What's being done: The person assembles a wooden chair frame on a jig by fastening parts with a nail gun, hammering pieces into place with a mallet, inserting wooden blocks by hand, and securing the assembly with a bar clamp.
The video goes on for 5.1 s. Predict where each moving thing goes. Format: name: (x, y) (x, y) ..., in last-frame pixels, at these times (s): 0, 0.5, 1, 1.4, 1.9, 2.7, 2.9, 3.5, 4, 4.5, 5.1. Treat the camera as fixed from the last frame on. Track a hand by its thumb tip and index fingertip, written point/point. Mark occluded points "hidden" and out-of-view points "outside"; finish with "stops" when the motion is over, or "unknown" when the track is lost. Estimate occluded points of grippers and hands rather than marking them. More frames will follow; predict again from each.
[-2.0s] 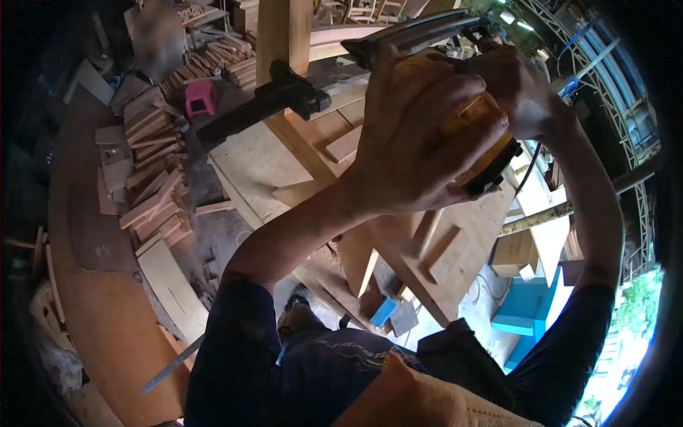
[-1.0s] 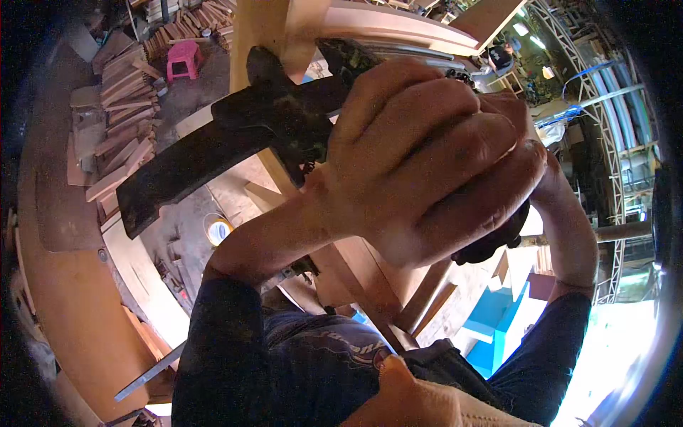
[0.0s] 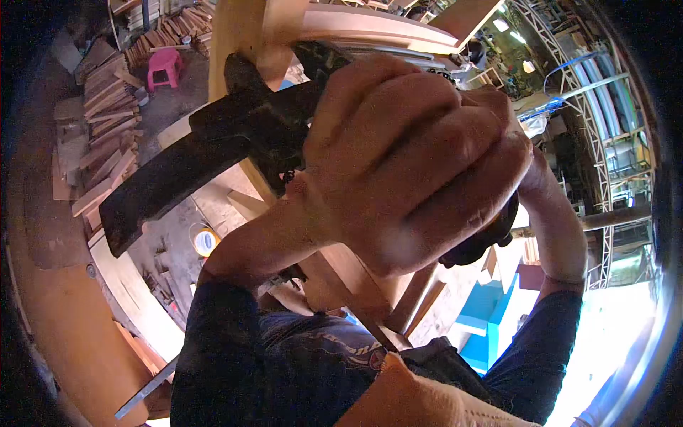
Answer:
yellow pneumatic nail gun: (411, 123) (468, 212) (548, 228) (541, 306) (556, 260) (567, 195) (563, 168) (543, 144) (531, 134) (530, 130) (528, 127)
left hand: (486, 176)/(517, 138) (487, 181)/(504, 132) (537, 300)/(570, 296) (485, 358)/(518, 319) (452, 342)/(474, 312) (527, 179)/(546, 154) (523, 143)/(528, 119) (509, 112)/(492, 91) (514, 109)/(490, 88) (514, 104)/(490, 84) (510, 101)/(488, 81)
right hand: (432, 160)/(401, 86) (419, 155)/(392, 85) (536, 258)/(538, 221) (535, 260)/(538, 244) (549, 284)/(562, 268) (507, 125)/(510, 111) (499, 102)/(499, 89) (488, 89)/(484, 76) (488, 87)/(483, 75) (492, 84)/(487, 72) (485, 78)/(481, 68)

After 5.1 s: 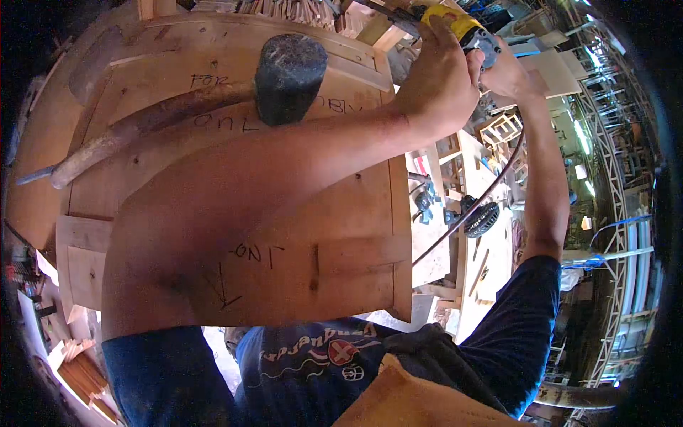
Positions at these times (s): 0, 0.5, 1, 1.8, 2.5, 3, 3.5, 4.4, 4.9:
yellow pneumatic nail gun: (459, 32) (458, 196) (371, 248) (371, 255) stops
long metal bar clamp: (379, 9) (379, 9) (364, 4) (337, 3) (331, 12) (303, 65) (313, 90) (259, 76) (259, 76)
left hand: (478, 59)/(426, 18) (455, 269)/(467, 166) (302, 4)/outside outside outside (304, 62)/(294, 29) (285, 41)/outside (273, 10)/outside outside
right hand: (465, 61)/(457, 43) (456, 215)/(462, 178) (362, 259)/(368, 236) (458, 9)/(455, 16) (467, 65)/(445, 52) (481, 120)/(479, 105) (519, 147)/(502, 116) (394, 16)/(406, 37) (446, 79)/(468, 43)

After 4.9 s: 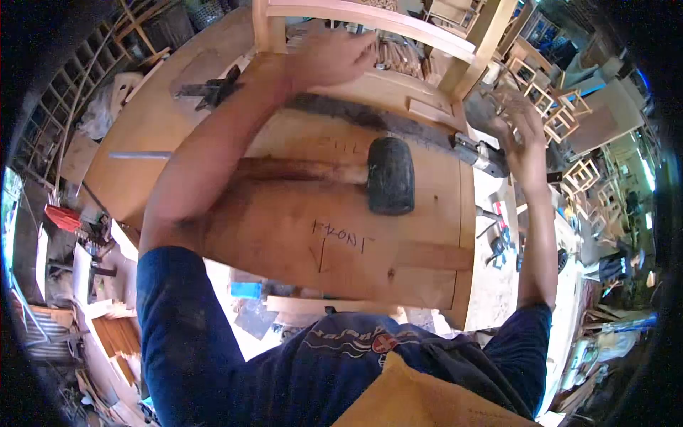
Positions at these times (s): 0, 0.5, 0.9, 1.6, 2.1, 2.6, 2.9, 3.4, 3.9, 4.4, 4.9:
left hand: (372, 56)/(358, 49) (150, 118)/(145, 88) (244, 40)/(227, 14) (274, 17)/(268, 18) outside outside outside (256, 4)/outside (242, 14)/outside (78, 237)/(61, 219) (162, 295)/(153, 287)
right hand: (500, 120)/(511, 88) (513, 294)/(523, 280) (520, 297)/(534, 275) (523, 326)/(534, 315) (520, 319)/(530, 304) (518, 323)/(531, 315) (515, 325)/(529, 316) (510, 316)/(524, 306) (492, 312)/(506, 306) (459, 307)/(478, 300) (495, 219)/(522, 191)

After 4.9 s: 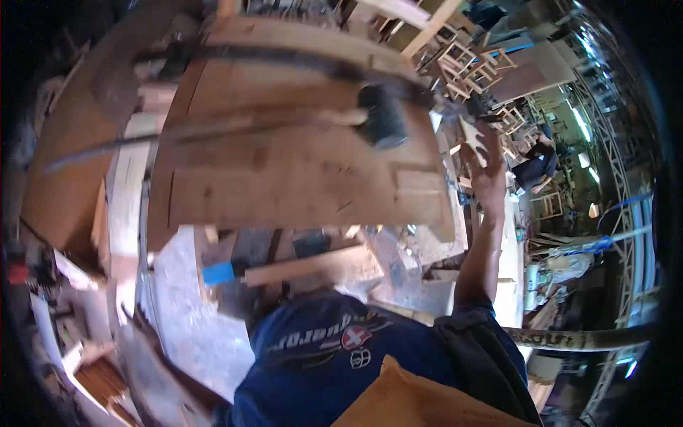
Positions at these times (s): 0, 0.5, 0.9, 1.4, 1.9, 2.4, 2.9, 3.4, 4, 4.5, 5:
left hand: (134, 310)/(122, 304) (178, 255)/(168, 239) (189, 240)/(184, 235) (194, 247)/(186, 243) (196, 258)/(186, 253) (216, 275)/(209, 259) (238, 259)/(231, 256) (269, 234)/(262, 227) (328, 262)/(326, 248) (401, 266)/(407, 254) (364, 263)/(360, 253)
right hand: (463, 145)/(481, 124) (484, 214)/(484, 181) (451, 51)/(448, 25) (425, 35)/(423, 17) (429, 32)/(428, 24) (513, 83)/(525, 65) (472, 258)/(479, 235) (397, 272)/(406, 259) (507, 317)/(525, 337) (523, 342)/(530, 343) (490, 245)/(491, 245)

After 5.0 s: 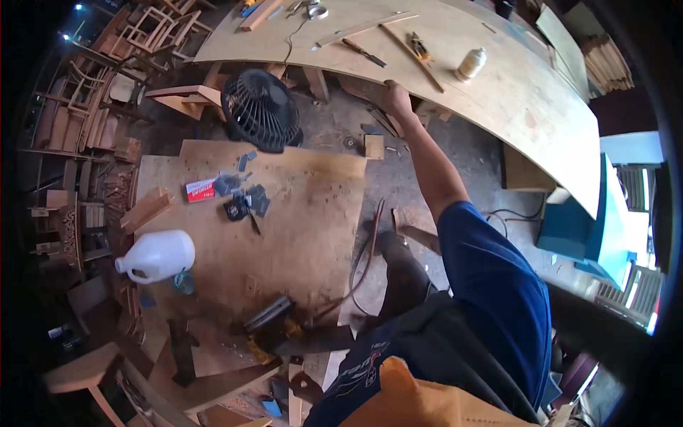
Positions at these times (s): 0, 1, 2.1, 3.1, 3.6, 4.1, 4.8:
wood chisel: (364, 52) hidden (99, 407) (95, 402) (97, 414) (95, 402) (98, 404)
left hand: (304, 374)/(295, 370) outside (108, 416)/(100, 409) (104, 412)/(97, 403) (102, 422)/(95, 416) (103, 410)/(95, 405) (106, 411)/(98, 406)
right hand: (383, 89)/(386, 82) (299, 248)/(285, 228) outside outside stops

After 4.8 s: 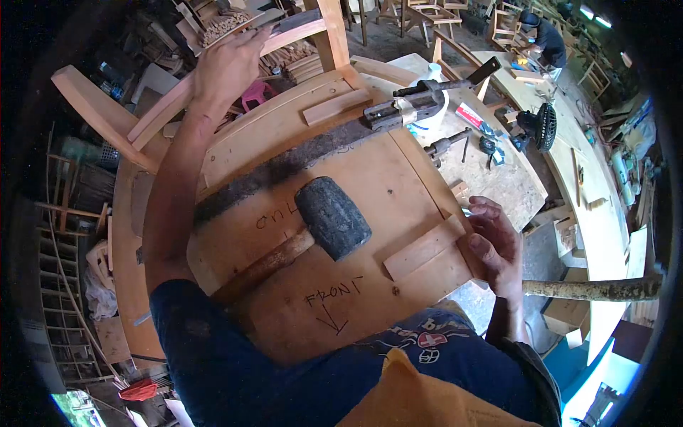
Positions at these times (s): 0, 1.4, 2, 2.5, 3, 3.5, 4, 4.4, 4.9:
wood chisel: (283, 26) (358, 87) (521, 271) (519, 215) (491, 188) hidden hidden hidden hidden
left hand: (258, 44)/(268, 28) (294, 136)/(301, 92) (517, 290)/(509, 278) (447, 338)/(419, 327) (357, 386)/(345, 381) (215, 404)/(187, 383) (205, 370)/(175, 330) (208, 353)/(184, 316) (168, 366)/(152, 321)
right hand: (472, 240)/(473, 209) (515, 265)/(518, 236) (536, 266)/(523, 265) (513, 218)/(516, 217) (499, 194)/(505, 187) (460, 310)/(488, 251) (451, 288)/(483, 243) (452, 285)/(483, 247) (500, 235)/(518, 177)

